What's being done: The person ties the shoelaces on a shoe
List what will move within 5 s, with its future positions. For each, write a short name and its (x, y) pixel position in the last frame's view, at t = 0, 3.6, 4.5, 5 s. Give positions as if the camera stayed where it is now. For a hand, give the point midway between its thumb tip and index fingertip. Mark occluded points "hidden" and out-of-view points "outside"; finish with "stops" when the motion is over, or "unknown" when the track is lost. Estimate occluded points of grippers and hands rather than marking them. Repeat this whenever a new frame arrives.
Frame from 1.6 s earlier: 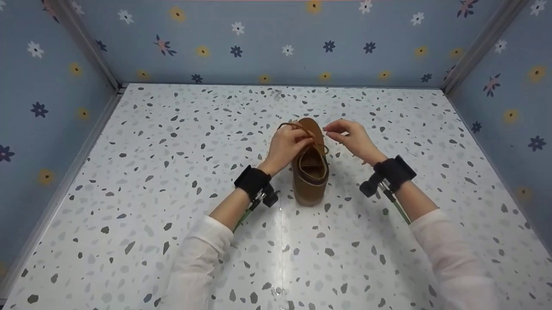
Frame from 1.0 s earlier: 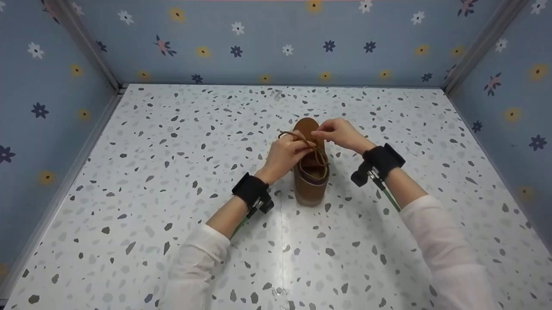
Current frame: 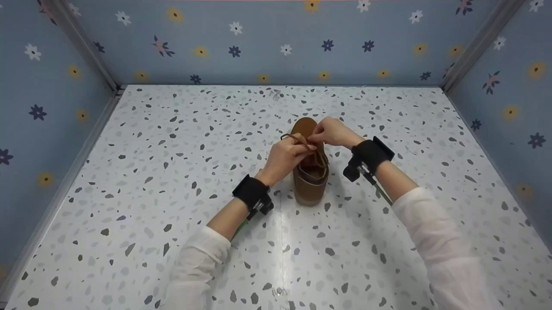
left hand: (307, 147) (296, 133) stops
right hand: (305, 136) (335, 128) (342, 130) (344, 130)

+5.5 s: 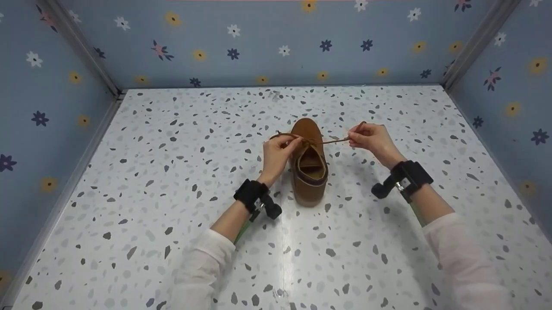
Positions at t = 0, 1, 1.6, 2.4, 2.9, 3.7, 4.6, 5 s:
right hand: (346, 130) (355, 132) (360, 132) (367, 132) (370, 132) stops

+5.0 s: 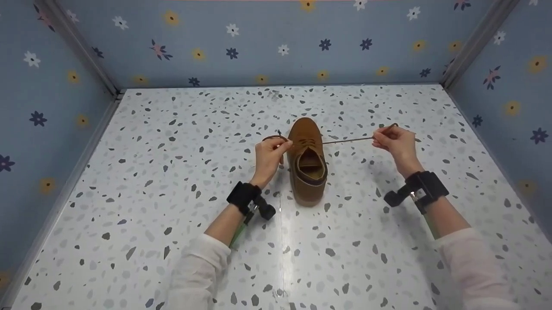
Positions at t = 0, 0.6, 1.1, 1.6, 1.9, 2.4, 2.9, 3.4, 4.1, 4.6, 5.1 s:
left hand: (283, 140) (288, 134) (292, 131) (294, 132) (294, 132) (295, 129) (295, 135) stops
right hand: (372, 130) (366, 128) (359, 128) (351, 131) (347, 135) (351, 130) (353, 127) (351, 120) (335, 99) (312, 91) (295, 93)

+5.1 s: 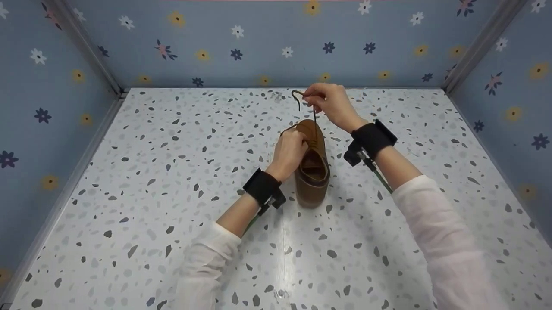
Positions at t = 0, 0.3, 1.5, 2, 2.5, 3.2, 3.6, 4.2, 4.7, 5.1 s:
brown shoelace: (315, 139) (312, 136) (310, 138) (310, 138) (310, 138) (309, 140) (308, 141) (305, 141) stops
left hand: (298, 140) (297, 142) (300, 141) (298, 140) (301, 136) (296, 129) (297, 131) (291, 130) (290, 140) (291, 138)
right hand: (299, 95) (290, 98) (281, 106) (292, 105) (302, 120) (303, 134) (303, 137) (303, 135) stops

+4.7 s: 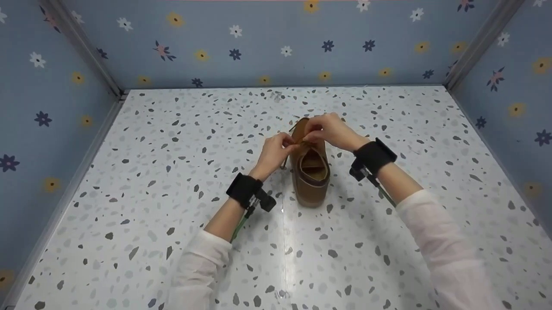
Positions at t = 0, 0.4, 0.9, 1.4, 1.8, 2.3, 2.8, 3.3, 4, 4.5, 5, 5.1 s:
left hand: (290, 140) (290, 138) (288, 136) (287, 142) (291, 146) (303, 148) (308, 152) (320, 160) (329, 170) (296, 141) stops

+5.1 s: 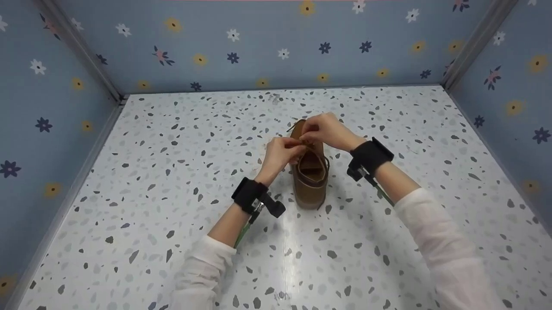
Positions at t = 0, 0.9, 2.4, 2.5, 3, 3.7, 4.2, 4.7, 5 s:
right hand: (297, 133) (294, 133) (295, 122) (297, 120) (316, 119) (323, 133) (319, 144) (317, 150) (318, 151)

